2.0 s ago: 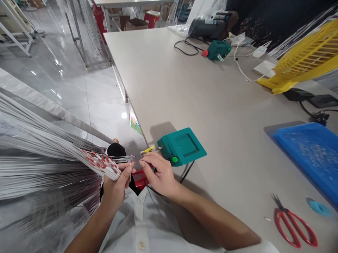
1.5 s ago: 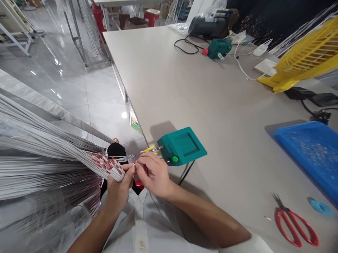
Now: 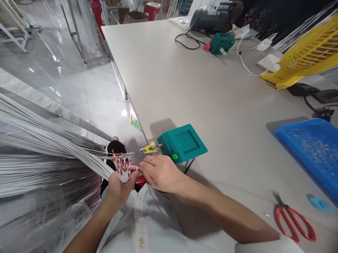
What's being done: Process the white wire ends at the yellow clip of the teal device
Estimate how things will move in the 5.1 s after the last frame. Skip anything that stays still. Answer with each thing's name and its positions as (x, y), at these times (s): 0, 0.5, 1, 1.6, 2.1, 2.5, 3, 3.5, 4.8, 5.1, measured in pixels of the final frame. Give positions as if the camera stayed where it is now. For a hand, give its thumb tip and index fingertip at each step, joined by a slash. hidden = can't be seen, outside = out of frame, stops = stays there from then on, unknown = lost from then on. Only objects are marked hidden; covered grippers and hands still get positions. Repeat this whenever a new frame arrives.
bundle of white wires with red tips: (124, 173) (124, 158) (130, 156) (122, 159) (117, 163) (121, 164) (127, 164) (123, 164) (128, 168) (126, 164)
left hand: (138, 171)/(138, 171) (138, 159)/(136, 148) (144, 157)/(140, 148) (138, 159)/(133, 149) (135, 165)/(136, 166) (138, 167)/(140, 171) (140, 167)/(139, 157) (140, 169)/(143, 160) (139, 171)/(139, 175) (138, 168)/(134, 179)
right hand: (143, 169)/(144, 172) (157, 146)/(153, 145) (157, 146)/(157, 150) (150, 159)/(149, 138) (140, 165)/(135, 161) (140, 164)/(139, 166) (139, 167)/(134, 167) (139, 165)/(142, 172) (142, 167)/(139, 170) (145, 173)/(139, 175)

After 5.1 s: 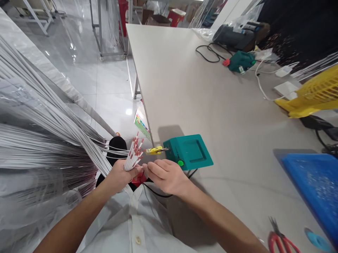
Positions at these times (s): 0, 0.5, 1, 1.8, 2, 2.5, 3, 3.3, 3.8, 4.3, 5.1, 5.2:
bundle of white wires with red tips: (132, 160) (130, 163) (123, 164) (123, 168) (123, 167) (124, 163) (125, 166) stops
left hand: (143, 166)/(136, 175) (143, 168)/(143, 171) (140, 168)/(140, 174) (140, 165)/(142, 168) (139, 164)/(140, 164) (138, 161)/(139, 161) (141, 163)/(142, 167) (139, 163)/(140, 164) (136, 161)/(136, 160) (139, 164)/(140, 164) (140, 164)/(139, 166) (141, 165)/(140, 168)
right hand: (149, 172)/(142, 173) (150, 166)/(145, 165) (144, 168)/(144, 169) (144, 163)/(141, 165) (144, 164)/(141, 164) (145, 169)/(141, 167) (141, 158)/(140, 162) (144, 161)/(140, 161) (150, 164)/(144, 161) (142, 161)/(140, 164) (146, 162)/(142, 154) (141, 165)/(140, 158)

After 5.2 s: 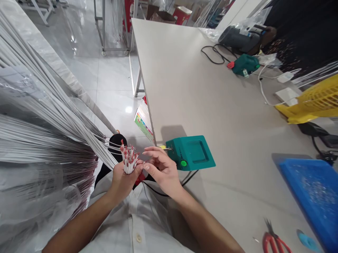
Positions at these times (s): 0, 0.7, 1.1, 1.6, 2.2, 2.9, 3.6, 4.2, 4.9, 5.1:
bundle of white wires with red tips: (129, 164) (127, 166) (119, 162) (124, 161) (123, 160) (130, 162) (122, 167) (133, 164) (134, 151) (136, 152)
left hand: (145, 163)/(143, 166) (144, 166)/(146, 169) (137, 163)/(137, 163) (142, 163)/(142, 164) (141, 162)/(140, 162) (146, 164)/(145, 161) (143, 165)/(143, 165) (146, 167)/(145, 168) (151, 154)/(145, 145) (153, 156)/(147, 145)
right hand: (146, 163)/(144, 157) (147, 165)/(143, 165) (152, 164)/(148, 164) (149, 162)/(144, 163) (144, 163)/(143, 160) (149, 161)/(146, 158) (147, 161)/(147, 166) (150, 166)/(147, 168) (167, 147)/(163, 150) (166, 147)/(163, 151)

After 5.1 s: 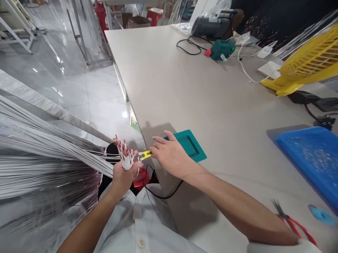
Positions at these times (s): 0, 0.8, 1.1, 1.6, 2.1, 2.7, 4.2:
bundle of white wires with red tips: (127, 161) (124, 164) (112, 168) (121, 171) (130, 171) (114, 168) (115, 180)
left hand: (143, 162)/(137, 151) (139, 164)/(134, 154) (131, 168)/(130, 168) (139, 175)/(141, 177) (142, 176)/(139, 157) (130, 168)/(133, 164) (133, 183)/(134, 190)
right hand: (155, 150)/(154, 154) (148, 163)/(145, 140) (147, 167)/(140, 162) (143, 173)/(141, 176) (136, 175)/(132, 177) (141, 171)/(138, 173) (137, 186)/(136, 189)

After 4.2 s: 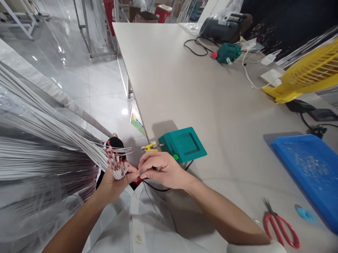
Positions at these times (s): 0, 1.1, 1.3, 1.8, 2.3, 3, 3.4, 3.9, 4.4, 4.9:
bundle of white wires with red tips: (118, 169) (122, 171) (121, 171) (122, 169) (128, 166) (127, 154) (130, 154) (127, 155) (117, 157) (122, 162)
left hand: (136, 173)/(137, 180) (137, 169)/(139, 174) (137, 168)/(139, 174) (138, 166)/(138, 172) (141, 167)/(140, 172) (143, 155)/(139, 144) (144, 155)/(140, 145) (142, 157)/(140, 149) (135, 159)/(133, 158) (140, 166)/(140, 170)
right hand: (141, 175)/(140, 178) (139, 167)/(138, 169) (139, 167)/(141, 171) (144, 165)/(140, 165) (149, 168)/(150, 172) (157, 145)/(159, 148) (157, 145)/(158, 147) (153, 154)/(150, 139) (150, 157)/(143, 152) (143, 166)/(141, 164)

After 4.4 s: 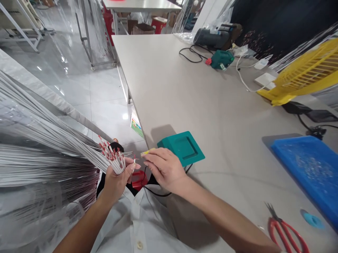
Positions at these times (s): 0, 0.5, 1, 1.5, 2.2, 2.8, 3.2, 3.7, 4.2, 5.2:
bundle of white wires with red tips: (116, 162) (122, 168) (123, 167) (126, 170) (123, 167) (124, 170) (125, 173) (114, 166) (116, 165) (132, 187)
left hand: (134, 164)/(133, 163) (139, 171)/(139, 174) (137, 169)/(139, 168) (142, 170)/(144, 167) (136, 164)/(138, 163) (137, 166)/(140, 170) (139, 177)/(140, 183) (133, 170)/(133, 174) (135, 168)/(136, 171) (138, 184)/(145, 182)
right hand: (148, 162)/(142, 156) (141, 170)/(140, 169) (154, 158)/(149, 153) (142, 165)/(141, 173) (144, 164)/(140, 164) (148, 160)/(144, 161) (144, 177)/(141, 181) (136, 168)/(134, 170) (137, 164)/(136, 169) (151, 175)/(154, 184)

